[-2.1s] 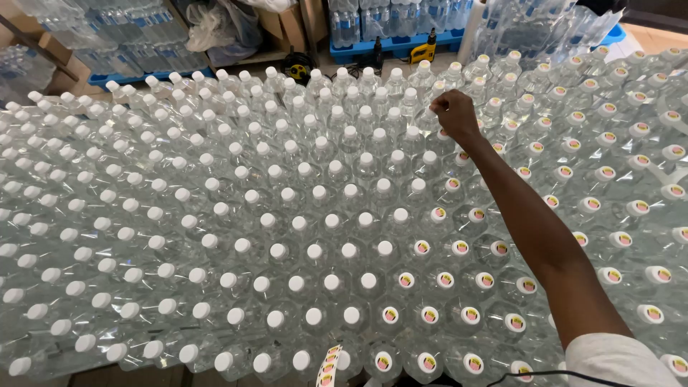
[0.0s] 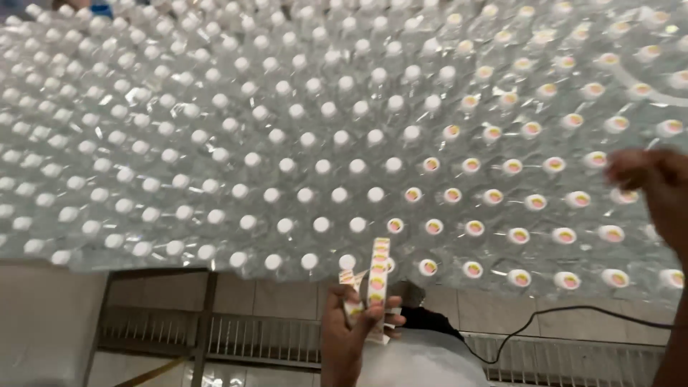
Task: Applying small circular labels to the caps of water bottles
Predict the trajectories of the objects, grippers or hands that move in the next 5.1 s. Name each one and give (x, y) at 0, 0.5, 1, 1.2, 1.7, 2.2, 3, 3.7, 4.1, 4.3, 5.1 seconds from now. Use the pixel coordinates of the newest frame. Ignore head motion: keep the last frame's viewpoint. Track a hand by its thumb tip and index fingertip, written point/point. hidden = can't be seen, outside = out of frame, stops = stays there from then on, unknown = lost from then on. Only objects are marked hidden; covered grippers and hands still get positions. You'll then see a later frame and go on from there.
white strips of round pink and yellow labels: (376, 285) (327, 319) (267, 324) (270, 340) (316, 351) (357, 354) (329, 333) (327, 332) (321, 328) stops
left hand: (378, 308)/(356, 309) (311, 335)/(317, 331) (266, 344)/(276, 353) (278, 366)/(274, 381) (317, 373)/outside (366, 378)/outside (356, 352)/(355, 357) (354, 366)/(357, 360) (357, 365)/(350, 365) (356, 372)/(349, 368) (366, 368)/(352, 371)
right hand: (624, 168)/(611, 173) (332, 319)/(334, 318) (280, 372)/(285, 371) (300, 369)/(304, 348) outside outside outside/(404, 380) (365, 377)/(376, 355) (367, 382)/(376, 359) (363, 383)/(377, 346) (374, 381)/(387, 350)

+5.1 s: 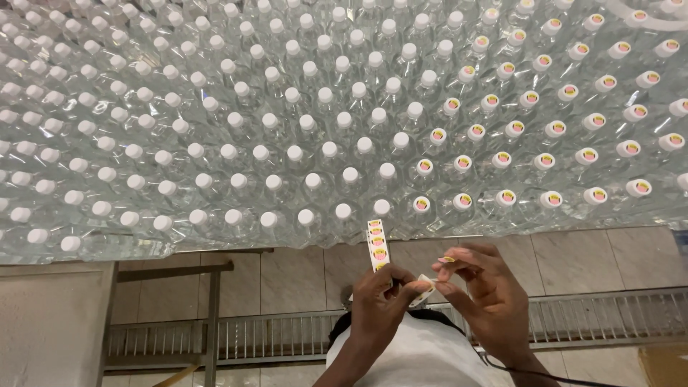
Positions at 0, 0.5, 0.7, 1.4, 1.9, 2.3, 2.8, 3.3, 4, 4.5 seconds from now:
white strips of round pink and yellow labels: (378, 252) (367, 257) (361, 259) (327, 271) stops
round pink and yellow label: hidden hidden (413, 280) (386, 201) (382, 204) stops
round pink and yellow label: hidden hidden hidden (384, 193) (380, 185) (387, 171) stops
left hand: (428, 283)/(412, 292) (414, 283)/(415, 272) (404, 281)/(404, 282) (367, 293)/(363, 302) (365, 292)/(361, 300) (362, 295)/(355, 305) (358, 294)/(352, 304) stops
right hand: (442, 290)/(454, 254) (424, 288)/(431, 255) (416, 286)/(421, 254) (379, 204)/(386, 178) (379, 202)/(380, 183) (387, 169)/(394, 152) (387, 165)/(386, 150) (398, 136)/(403, 121) (399, 133)/(402, 111) (418, 99)/(421, 104)

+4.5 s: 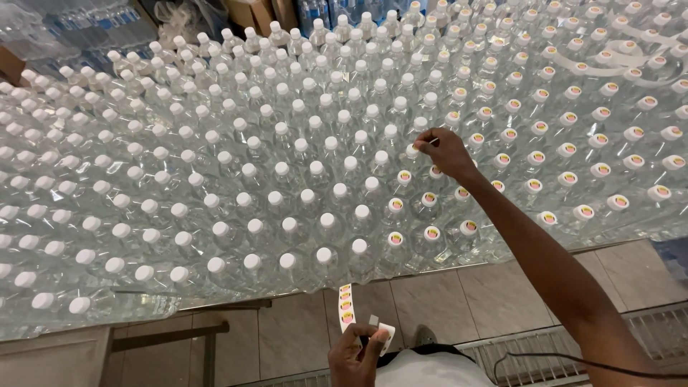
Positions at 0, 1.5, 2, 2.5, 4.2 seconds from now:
white strips of round pink and yellow labels: (346, 310) (370, 284) (369, 286) (376, 285) (346, 288)
left hand: (383, 329)/(378, 341) (410, 304)/(406, 292) (415, 303)/(406, 319) (416, 299)/(413, 298) (376, 324)/(379, 308)
right hand: (416, 143)/(418, 147) (417, 302)/(412, 293) (424, 307)/(421, 293) (426, 297)/(428, 281) (384, 323)/(385, 300)

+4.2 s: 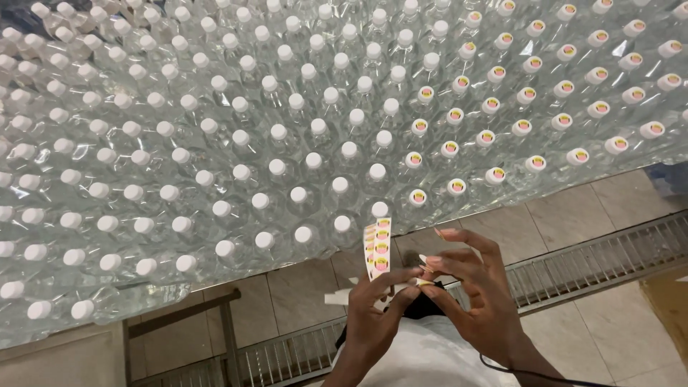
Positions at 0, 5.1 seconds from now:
white strips of round pink and yellow labels: (380, 255) (347, 193)
left hand: (415, 287)/(415, 270) (383, 199)/(386, 218)
right hand: (428, 288)/(430, 265) outside

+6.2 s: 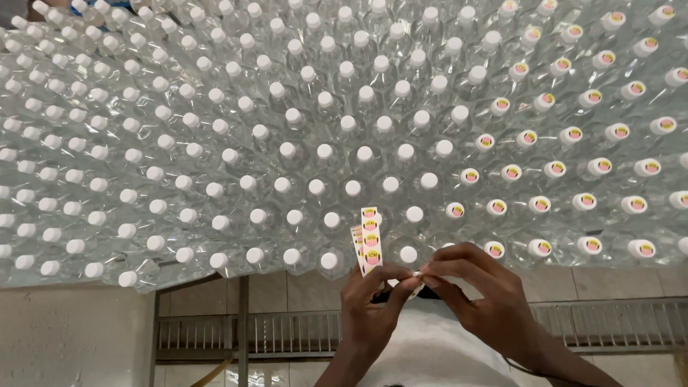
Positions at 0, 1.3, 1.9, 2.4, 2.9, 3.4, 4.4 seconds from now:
white strips of round pink and yellow labels: (369, 246) (421, 294) (433, 320) (383, 318) (352, 319) (332, 320) (317, 323)
round pink and yellow label: hidden hidden hidden hidden (405, 353) (410, 251) (408, 249)
left hand: (415, 280)/(409, 281) (479, 348)/(450, 347) (480, 357)/(471, 356) (435, 368)/(417, 356) (397, 360)/(387, 360) (373, 359)/(363, 362) (356, 357)/(348, 362)
right hand: (427, 281)/(425, 274) (488, 348)/(495, 308) (501, 365)/(510, 348) (449, 373)/(456, 350) (409, 369)/(412, 350) (407, 255)/(409, 235) (412, 212)/(419, 197)

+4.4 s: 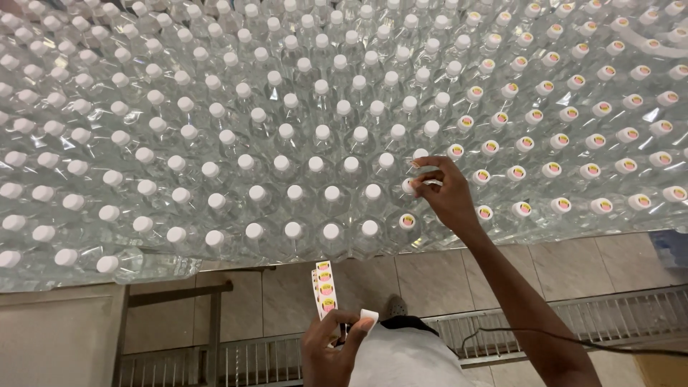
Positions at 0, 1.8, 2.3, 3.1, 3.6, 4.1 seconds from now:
white strips of round pink and yellow labels: (325, 291) hidden hidden (332, 278) (312, 286) (258, 309)
right hand: (412, 181)/(417, 166) (430, 124)/(433, 118) (428, 122)/(430, 119) (401, 270)/(391, 260) (361, 317)/(357, 306) (308, 337)/(306, 334)

